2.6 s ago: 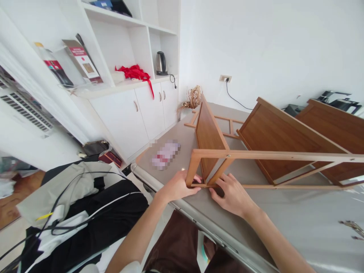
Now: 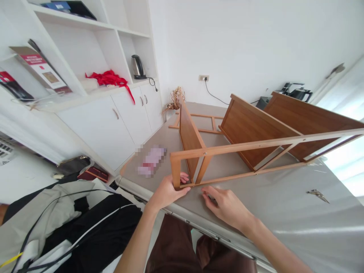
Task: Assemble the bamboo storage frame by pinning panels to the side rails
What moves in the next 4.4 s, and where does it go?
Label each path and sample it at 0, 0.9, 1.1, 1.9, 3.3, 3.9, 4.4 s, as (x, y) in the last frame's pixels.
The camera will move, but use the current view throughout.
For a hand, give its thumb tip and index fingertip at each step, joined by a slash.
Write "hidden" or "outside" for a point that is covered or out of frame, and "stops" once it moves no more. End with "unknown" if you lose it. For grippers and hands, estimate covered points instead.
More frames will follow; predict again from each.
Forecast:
bamboo shelf frame with panels: (251, 148) (241, 150) (241, 150) (244, 146) (249, 145) (245, 146) (245, 145)
metal hex key: (202, 192) (194, 191) (193, 190) (193, 190) stops
left hand: (189, 189)/(187, 179) (187, 187)/(189, 185) (186, 187)/(189, 185) (187, 189)/(190, 186) (188, 191)/(194, 182) stops
right hand: (207, 197)/(203, 195) (200, 195)/(195, 195) (200, 194)/(194, 193) (198, 190)/(198, 192) (199, 190)/(204, 186) (196, 189)/(202, 194) (200, 192)/(201, 193)

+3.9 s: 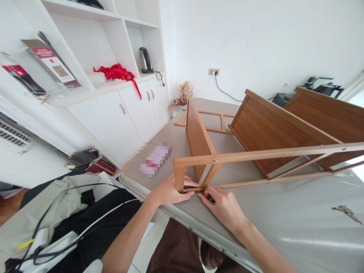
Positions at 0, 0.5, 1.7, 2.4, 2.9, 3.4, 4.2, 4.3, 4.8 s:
bamboo shelf frame with panels: (262, 150) (262, 149) (280, 147) (278, 157) (276, 157) (265, 152) (263, 152) stops
metal hex key: (198, 195) (201, 196) (205, 205) (205, 202) (211, 200) (202, 198) (199, 197) stops
left hand: (193, 194)/(200, 188) (193, 194)/(199, 188) (179, 192)/(180, 151) (207, 174)/(220, 140) (184, 187)/(175, 162) (194, 198)/(199, 188) (194, 194)/(200, 188) stops
right hand: (202, 194)/(208, 199) (206, 198)/(206, 198) (212, 206)/(205, 208) (210, 204)/(206, 205) (214, 202)/(216, 208) (208, 203)/(204, 206) (205, 203)/(201, 205) stops

